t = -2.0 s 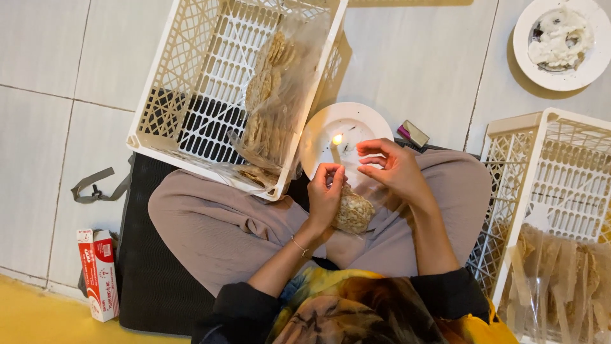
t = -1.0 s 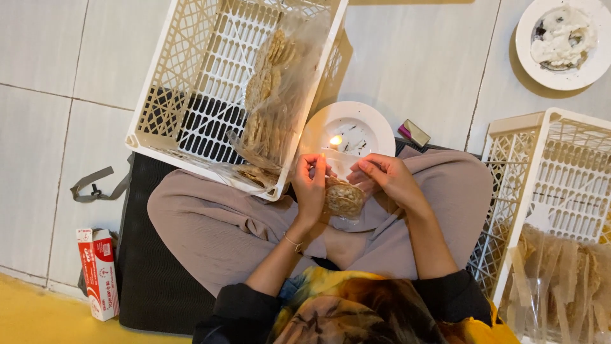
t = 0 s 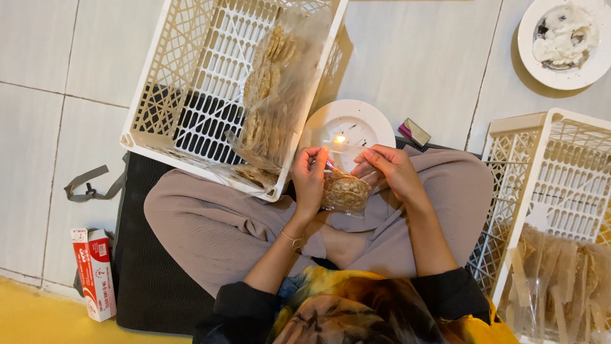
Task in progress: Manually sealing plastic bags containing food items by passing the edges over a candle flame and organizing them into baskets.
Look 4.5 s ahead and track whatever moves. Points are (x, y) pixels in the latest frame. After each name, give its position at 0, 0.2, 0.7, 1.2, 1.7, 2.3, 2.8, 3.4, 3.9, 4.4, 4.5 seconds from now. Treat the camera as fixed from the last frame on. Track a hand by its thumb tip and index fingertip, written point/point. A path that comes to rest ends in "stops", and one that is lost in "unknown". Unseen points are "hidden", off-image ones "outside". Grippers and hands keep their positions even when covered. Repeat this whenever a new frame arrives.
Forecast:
clear plastic bag of crackers: (346, 189) (346, 189) (349, 190) (352, 191) (352, 193) (352, 204) (358, 206) stops
left hand: (323, 148)/(326, 154) (325, 148)/(327, 154) (328, 148)/(330, 154) (333, 150)/(334, 156) (335, 151)/(336, 156) (348, 161)/(346, 164) (357, 168)/(354, 172) (361, 173)/(357, 175) (360, 173)/(357, 174) (356, 168)/(355, 169) (356, 169)/(355, 167)
right hand: (368, 152)/(360, 162) (368, 151)/(360, 162) (371, 150)/(363, 161) (374, 153)/(366, 164) (380, 156)/(370, 165) (368, 176)/(364, 164) (365, 176)/(366, 160) (364, 172)/(370, 142) (361, 173)/(362, 161) (358, 197)/(351, 178) (360, 199)/(353, 187)

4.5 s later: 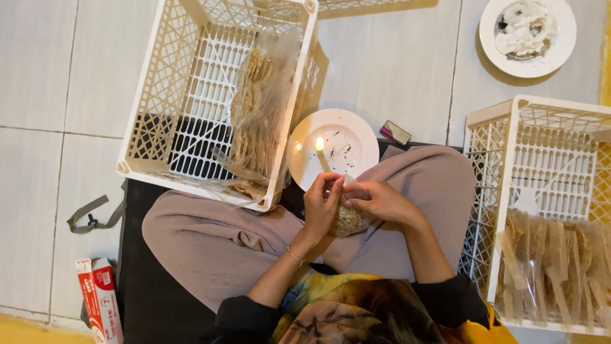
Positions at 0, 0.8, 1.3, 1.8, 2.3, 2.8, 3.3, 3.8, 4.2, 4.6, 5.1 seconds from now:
clear plastic bag of crackers: (348, 217) (516, 196) outside outside outside hidden hidden hidden hidden hidden hidden
left hand: (342, 179)/(341, 178) (334, 181)/(333, 172) (316, 179)/(316, 173) (307, 170)/(308, 168) (305, 175)/(306, 171) (318, 189)/(320, 183) (277, 192)/(283, 185) (206, 164)/(204, 151) (272, 73)/(270, 63) (294, 68)/(285, 67) (261, 61)/(265, 62)
right hand: (349, 208)/(342, 197) (553, 214)/(552, 202) outside outside/(608, 256) (608, 263)/outside (569, 225)/(599, 207) (413, 206)/(419, 179) (389, 201)/(394, 177) (390, 191)/(391, 175) stops

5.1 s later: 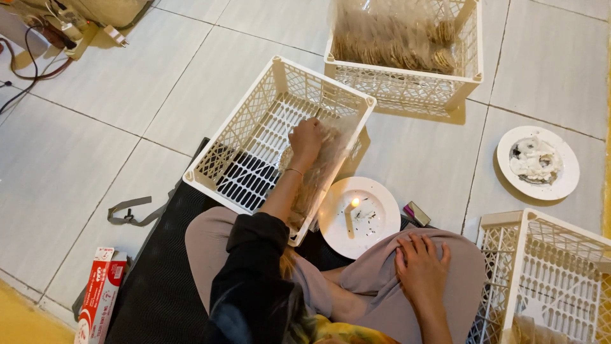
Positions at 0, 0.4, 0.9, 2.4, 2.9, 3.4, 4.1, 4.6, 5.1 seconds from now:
clear plastic bag of crackers: (329, 137) (326, 123) (343, 216) (353, 257) (354, 245) (362, 243) (347, 234) stops
left hand: (317, 127)/(319, 129) (313, 99)/(318, 106) (338, 168)/(345, 176) (339, 265)/(348, 251) (340, 252)/(348, 237) (346, 245)/(351, 235) (336, 222)/(335, 221) (330, 217)/(328, 210) (337, 223)/(340, 213)
right hand: (400, 251)/(403, 237) (399, 249)/(402, 236) (369, 243)/(387, 209) (381, 229)/(380, 229) (398, 239)/(414, 202) (380, 233)/(378, 232) (371, 225)/(370, 223) (378, 227)/(375, 221) (368, 229)/(373, 214)

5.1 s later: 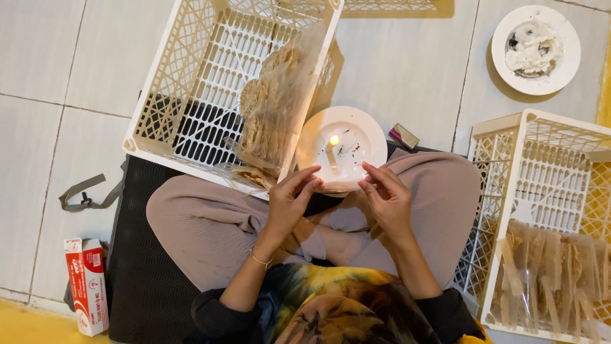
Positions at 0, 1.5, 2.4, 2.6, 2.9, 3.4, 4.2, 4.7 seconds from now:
left hand: (319, 180)/(321, 169) (341, 172)/(335, 176) (335, 172)/(328, 177) (334, 172)/(328, 178) (333, 173)/(328, 179) (333, 176)/(327, 180) stops
right hand: (358, 181)/(361, 162) (359, 173)/(351, 163) (360, 170)/(350, 167) (365, 168)/(349, 167) (358, 171)/(346, 168) (346, 176)/(343, 176) (347, 177)/(344, 176) (349, 179)/(345, 177)

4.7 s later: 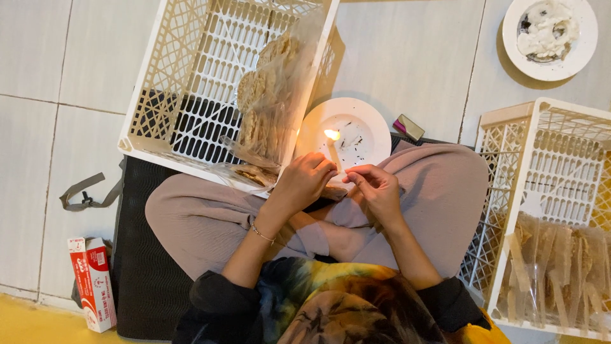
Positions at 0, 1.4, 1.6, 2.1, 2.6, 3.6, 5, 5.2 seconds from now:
left hand: (335, 173)/(330, 172) (325, 163)/(324, 166) (326, 165)/(325, 165) (326, 172)/(326, 169) (328, 174)/(327, 170) (321, 163)/(317, 166) (345, 171)/(340, 174) (339, 167)/(337, 172)
right hand: (350, 174)/(346, 172) (362, 166)/(360, 168) (364, 166)/(363, 167) (366, 167)/(363, 167) (367, 167)/(364, 167) (365, 165)/(362, 165) (350, 172)/(345, 173) (355, 169)/(351, 171)

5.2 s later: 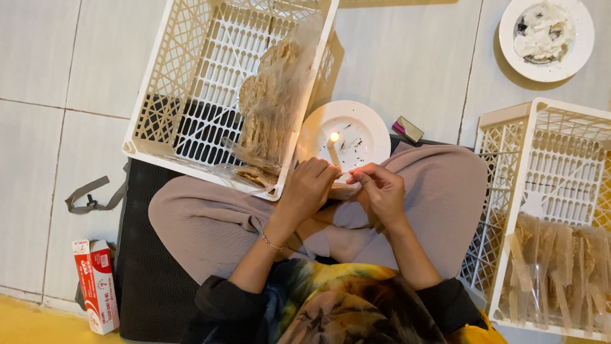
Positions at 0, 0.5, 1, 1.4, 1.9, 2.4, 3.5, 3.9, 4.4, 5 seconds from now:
left hand: (338, 170)/(336, 175) (324, 167)/(322, 174) (324, 169)/(310, 177) (331, 167)/(323, 161) (345, 174)/(336, 179) (335, 173)/(329, 191) (338, 184)/(333, 185) stops
right hand: (355, 172)/(351, 174) (364, 167)/(359, 170) (367, 168)/(361, 170) (367, 168)/(361, 170) (357, 175)/(351, 173) (341, 191)/(340, 179) (347, 185)/(345, 183) (352, 178)/(349, 177) stops

